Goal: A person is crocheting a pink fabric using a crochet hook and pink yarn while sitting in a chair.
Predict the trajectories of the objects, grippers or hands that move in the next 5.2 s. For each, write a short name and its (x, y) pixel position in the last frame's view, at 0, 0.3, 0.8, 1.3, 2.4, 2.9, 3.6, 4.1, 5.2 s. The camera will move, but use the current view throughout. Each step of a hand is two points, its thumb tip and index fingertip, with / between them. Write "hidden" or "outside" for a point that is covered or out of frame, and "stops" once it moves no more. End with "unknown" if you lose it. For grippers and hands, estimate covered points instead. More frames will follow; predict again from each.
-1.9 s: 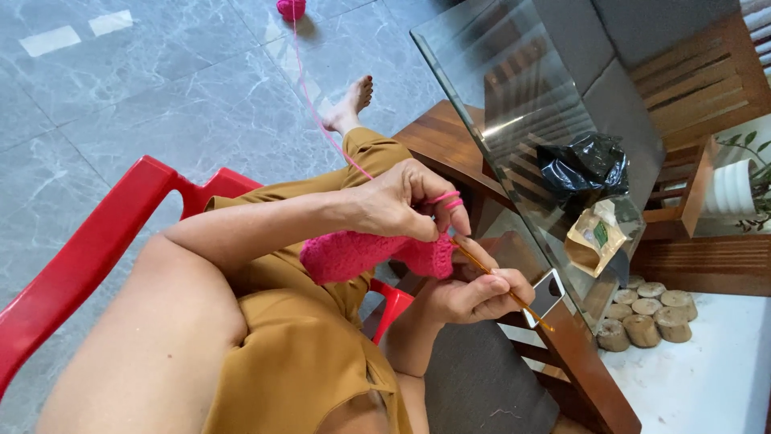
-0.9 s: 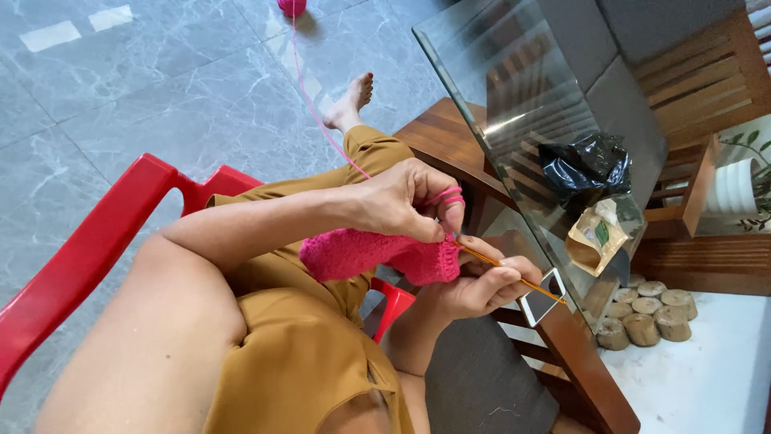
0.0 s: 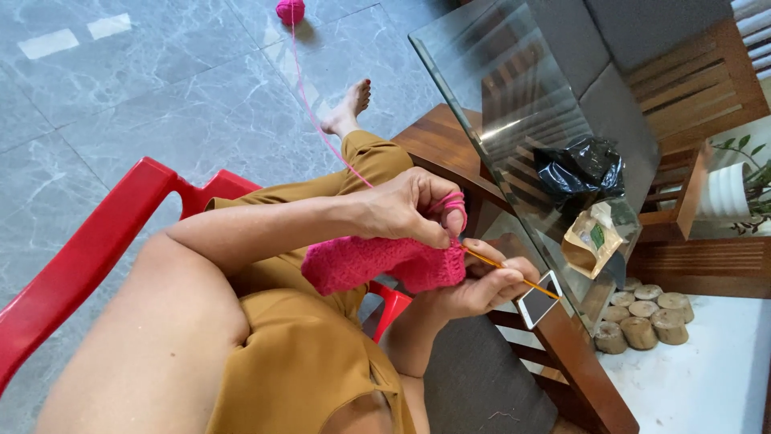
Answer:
pink crocheted fabric: (383, 260) (387, 261) (387, 261) (388, 256) (385, 260) (371, 259) (390, 256) (404, 276) (466, 241)
orange crochet hook: (506, 270) (484, 254) (475, 251) (485, 262) (513, 284) (504, 274) (489, 238) (506, 245) (496, 288)
left hand: (451, 244)/(467, 232) (454, 236)/(486, 200) (457, 236)/(487, 158) (457, 240)/(482, 160) (441, 266)/(487, 215) (429, 263)/(486, 240) (455, 239)/(487, 179) (414, 192)/(387, 189) (452, 237)/(494, 172)
right hand: (522, 276)/(513, 269) (487, 253)/(485, 253) (477, 251)/(477, 251) (492, 270)/(493, 267) (526, 290)/(520, 280) (519, 281)/(513, 270) (494, 228)/(484, 226) (523, 246)/(516, 241) (500, 290)/(512, 284)

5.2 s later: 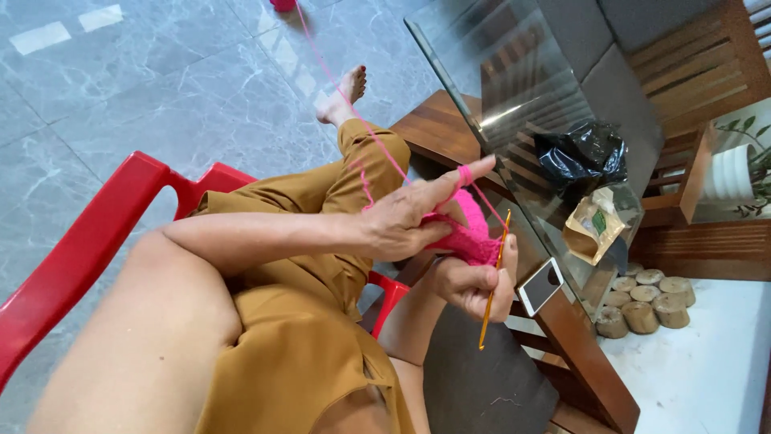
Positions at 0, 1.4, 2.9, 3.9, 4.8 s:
pink crocheted fabric: (464, 231) (425, 236) (397, 235) (424, 236) (372, 198)
orange crochet hook: (495, 278) (503, 234) (455, 242) (481, 234) (446, 190)
left hand: (449, 227)/(492, 160) (432, 235)/(484, 157) (454, 223)/(465, 132) (436, 218)/(486, 176) (414, 167)/(428, 139)
right hand: (499, 280)/(511, 274) (520, 236)/(509, 233) (451, 234)/(467, 236) (495, 236)/(490, 232) (430, 187)/(456, 160)

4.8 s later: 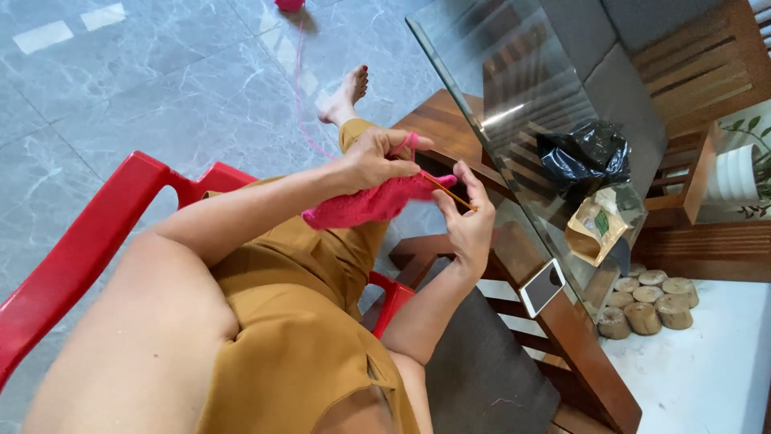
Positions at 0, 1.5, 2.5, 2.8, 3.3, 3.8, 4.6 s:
pink crocheted fabric: (373, 201) (420, 224) (426, 235) (417, 245) (406, 246) (428, 220) (434, 238)
orange crochet hook: (448, 193) (488, 242) (496, 267) (500, 264) (491, 253) (464, 253) (498, 282)
left hand: (416, 170)/(430, 142) (435, 218)/(468, 155) (437, 226)/(478, 187) (428, 228)/(476, 209) (442, 238)/(473, 173) (452, 228)/(465, 134) (446, 242)/(478, 145)
right hand: (432, 190)/(459, 163) (482, 223)/(470, 226) (500, 261)/(495, 246) (502, 256)/(499, 253) (497, 251)/(501, 250) (453, 224)/(465, 235) (513, 274)/(504, 253)

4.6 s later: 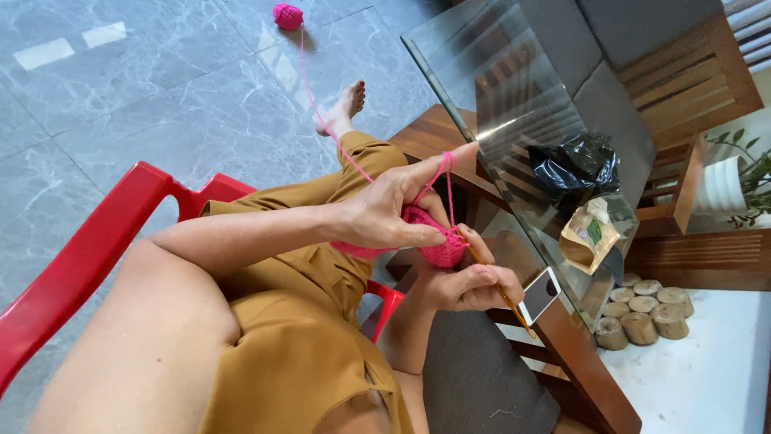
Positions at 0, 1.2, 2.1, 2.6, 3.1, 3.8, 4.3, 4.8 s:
pink crocheted fabric: (431, 240) (431, 244) (421, 245) (419, 233) (420, 237) (430, 240) (423, 246) (418, 250)
orange crochet hook: (494, 282) (490, 284) (480, 241) (467, 250) (467, 246) (491, 262) (494, 269) (499, 265)
left hand: (444, 243)/(473, 151) (438, 228)/(472, 203) (448, 237)/(475, 171) (420, 224)/(468, 168) (446, 231)/(470, 190) (443, 224)/(477, 166) (434, 219)/(477, 183) (436, 225)/(479, 193)
right hand: (509, 274)/(500, 254) (494, 271)/(496, 268) (484, 241)/(485, 242) (458, 233)/(462, 239) (451, 221)/(458, 232) (498, 264)/(484, 240) (509, 267)/(491, 246) (504, 263)/(500, 257)

